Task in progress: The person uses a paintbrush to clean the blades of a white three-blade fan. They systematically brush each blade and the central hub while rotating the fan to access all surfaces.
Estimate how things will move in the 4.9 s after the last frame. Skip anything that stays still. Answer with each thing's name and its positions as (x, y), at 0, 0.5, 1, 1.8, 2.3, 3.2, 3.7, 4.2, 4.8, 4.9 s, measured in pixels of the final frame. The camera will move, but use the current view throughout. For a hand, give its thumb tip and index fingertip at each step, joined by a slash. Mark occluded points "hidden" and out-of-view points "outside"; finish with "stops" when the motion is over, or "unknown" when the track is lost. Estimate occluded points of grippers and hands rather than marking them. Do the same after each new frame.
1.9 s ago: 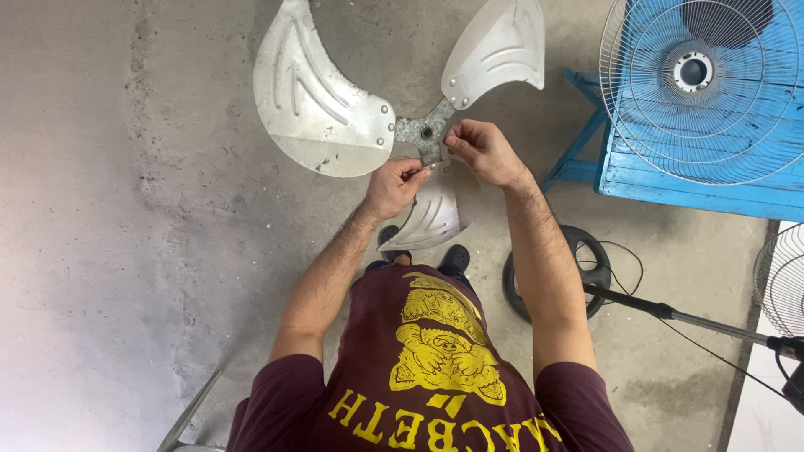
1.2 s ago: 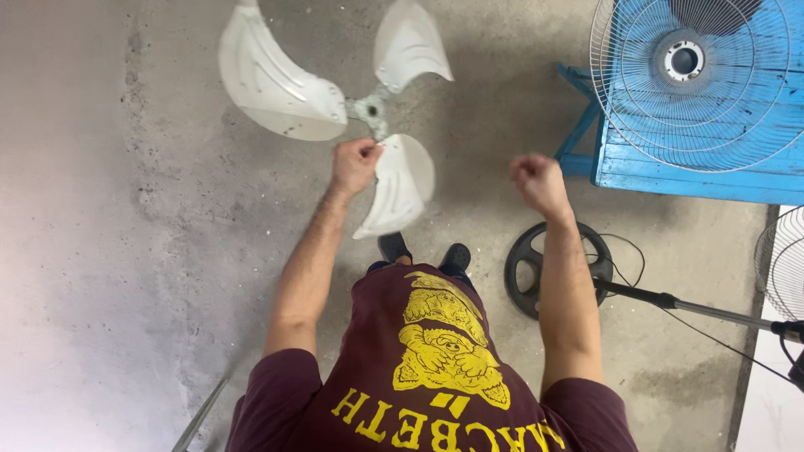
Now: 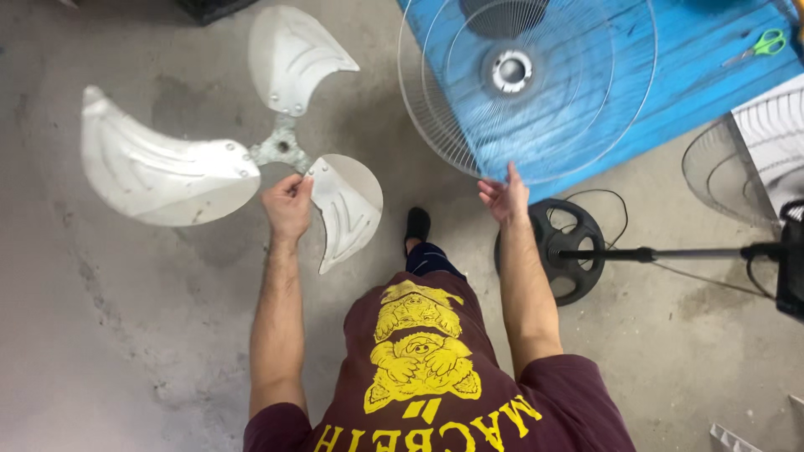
white three-blade fan propeller: (283, 147) (290, 43) (417, 3) (437, 4) outside outside outside (352, 8) outside (338, 0)
yellow-handled paintbrush: hidden (777, 40) (756, 57) (727, 82) outside (503, 37) (454, 108) (442, 124) (442, 144) (437, 125)
left hand: (309, 177)/(305, 187) (317, 91)/(312, 99) (416, 50)/(408, 58) (437, 49)/(426, 57) (447, 31)/(438, 38) outside (366, 30)/(384, 39) (360, 50)/(370, 34) (352, 40)/(361, 11) (353, 50)/(361, 24)
right hand: (512, 160)/(502, 168) (482, 202)/(480, 214) (570, 94)/(580, 88) (674, 61)/(722, 52) outside (472, 60)/(484, 64) (389, 119)/(394, 104) (390, 153)/(420, 160) (439, 179)/(447, 169) (433, 159)/(440, 152)

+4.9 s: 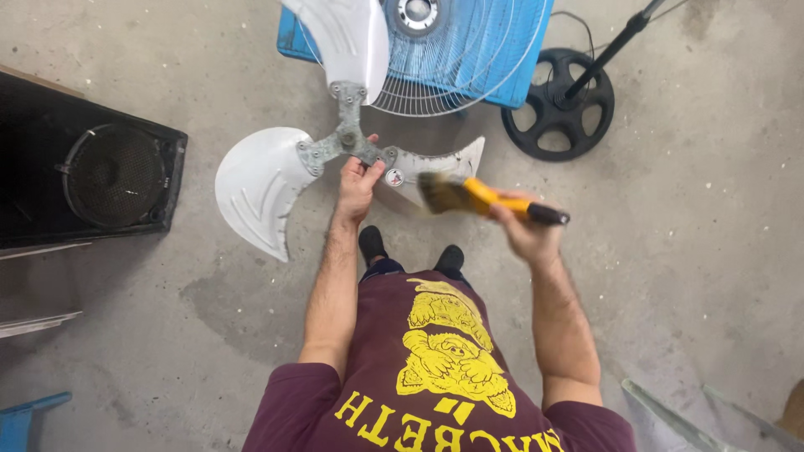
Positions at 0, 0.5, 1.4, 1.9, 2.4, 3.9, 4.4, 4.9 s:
white three-blade fan propeller: (348, 141) (364, 140) (379, 146) (394, 160) (403, 164) (388, 154) (421, 170) (411, 170)
yellow-handled paintbrush: (484, 198) (464, 222) (508, 220) (503, 202) (499, 197) (554, 189) (483, 193) (459, 191)
left hand: (382, 164)/(375, 139) (394, 166)/(391, 147) (404, 176)/(404, 161) (409, 187)/(412, 171) (418, 189)/(421, 176) (409, 185)/(407, 178) (429, 200)/(429, 196) (417, 189)/(410, 182)
right hand: (506, 204)/(508, 193) (456, 227)/(467, 217) (496, 212)/(495, 202) (510, 187)/(511, 179) (499, 180)/(503, 178) (539, 185)/(557, 177) (473, 180)/(484, 173) (446, 189)/(462, 176)

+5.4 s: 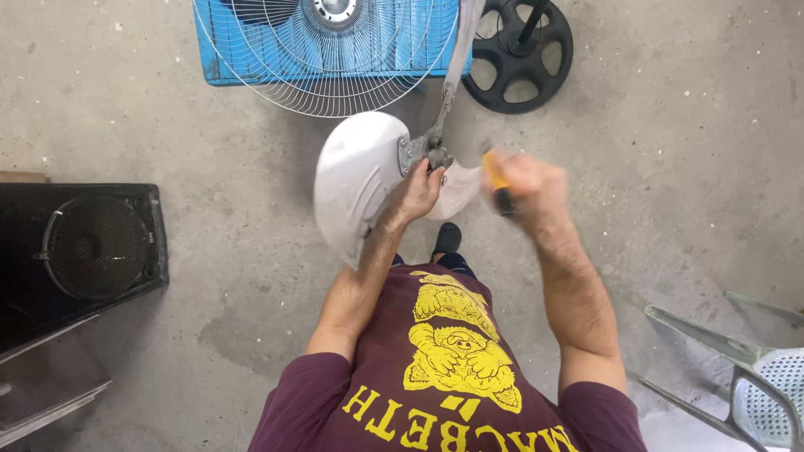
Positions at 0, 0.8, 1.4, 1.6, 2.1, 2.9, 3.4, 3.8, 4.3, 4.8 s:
white three-blade fan propeller: (433, 142) (451, 159) (463, 156) (457, 142) (460, 156) (463, 167) (464, 175) (463, 173) (460, 139) (462, 132)
yellow-handled paintbrush: (494, 173) (710, 66) (703, 64) (509, 178) (577, 117) (618, 109) (699, 120) (674, 123) (569, 146) (617, 117)
left hand: (440, 172)/(436, 170) (458, 192)/(448, 192) (462, 188)/(451, 187) (461, 179)/(459, 172) (456, 191)/(454, 189) (453, 200)/(448, 192) (444, 199)/(443, 184) (442, 197)/(444, 180) (455, 177)/(462, 164) (461, 174)/(464, 164)
right hand: (486, 168)/(492, 149) (656, 81)/(699, 47) (670, 60)/(713, 37) (507, 181)/(511, 160) (563, 108)/(583, 88) (596, 105)/(630, 82) (684, 107)/(718, 99) (659, 105)/(691, 98) (558, 150)/(561, 143) (601, 114)/(618, 96)

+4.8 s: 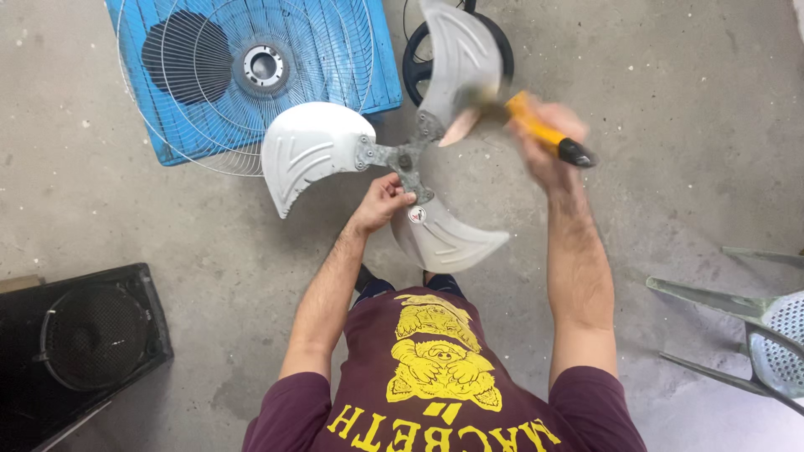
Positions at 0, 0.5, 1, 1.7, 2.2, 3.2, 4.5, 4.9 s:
white three-blade fan propeller: (404, 161) (368, 156) (360, 152) (354, 142) (376, 141) (377, 111) (448, 79) (413, 131)
yellow-handled paintbrush: (525, 118) (494, 189) (561, 170) (484, 172) (525, 143) (467, 217) (543, 181) (545, 164)
left hand: (413, 199)/(414, 189) (393, 183)/(383, 187) (386, 177)/(378, 181) (384, 166)/(379, 165) (397, 170)/(397, 167) (407, 135)/(402, 134) (429, 161)/(416, 135) (448, 229)/(433, 206)
right hand: (511, 119)/(520, 101) (484, 187)/(492, 180) (545, 169)/(559, 165) (486, 174)/(491, 164) (509, 146)/(518, 133) (431, 215)/(435, 192) (536, 159)/(546, 152) (522, 160)/(527, 152)

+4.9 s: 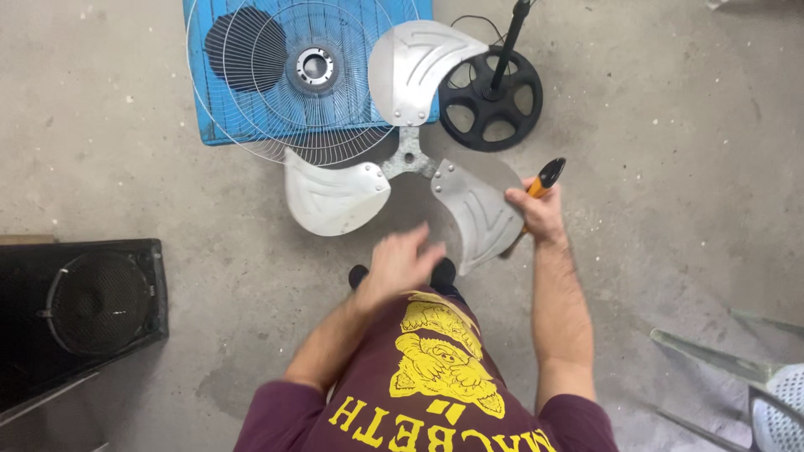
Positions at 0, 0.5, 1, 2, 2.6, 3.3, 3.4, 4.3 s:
white three-blade fan propeller: (410, 157) (414, 163) (384, 168) (373, 162) (338, 153) (349, 159) stops
yellow-handled paintbrush: (531, 198) (564, 165) (587, 141) (424, 180) (459, 145) (398, 142) (418, 157) (424, 197)
left hand: (436, 252)/(423, 229) (410, 166)/(395, 165) (373, 166)/(370, 183) (370, 174)/(363, 180) (337, 170)/(333, 185) (346, 176)/(342, 191) stops
right hand: (510, 193)/(515, 186) (533, 174)/(542, 168) (593, 125)/(593, 131) (421, 189)/(427, 171) (459, 164)/(473, 139) (399, 162)/(410, 143) (416, 173)/(429, 151) (409, 191)/(408, 173)

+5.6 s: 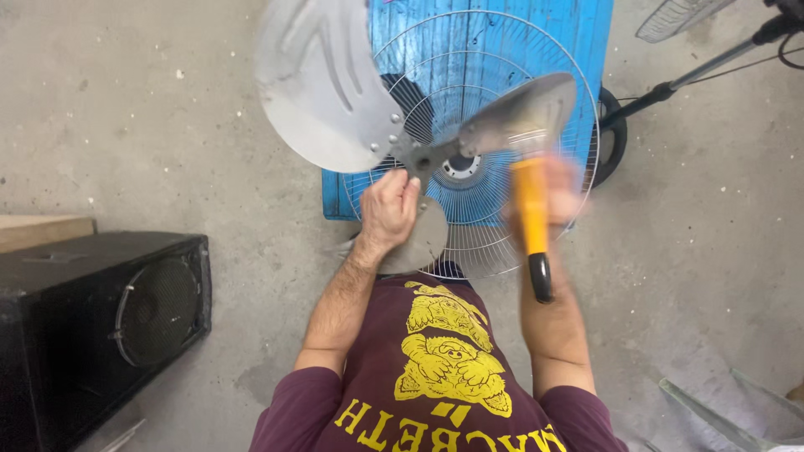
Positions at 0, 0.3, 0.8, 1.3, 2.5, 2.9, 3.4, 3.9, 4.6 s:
white three-blade fan propeller: (423, 163) (402, 162) (394, 154) (354, 121) (350, 105) (399, 115) (465, 150) (482, 177) (433, 147)
yellow-handled paintbrush: (530, 186) (615, 141) (533, 159) (503, 201) (528, 190) (540, 186) (514, 207) (546, 109) (647, 130)
left hand: (414, 178)/(404, 192) (397, 177)/(386, 191) (390, 170)/(381, 186) (372, 137)/(371, 158) (374, 119)/(379, 137) (419, 132)/(419, 152) (463, 181)/(457, 181) (466, 197)/(460, 194) (419, 165)/(411, 161)
right hand: (532, 157)/(553, 147) (600, 121)/(606, 109) (506, 149)/(504, 153) (496, 184)/(502, 180) (514, 172)/(518, 176) (525, 169)/(541, 160) (482, 219)/(490, 195) (527, 106)/(535, 79) (614, 117)/(639, 102)

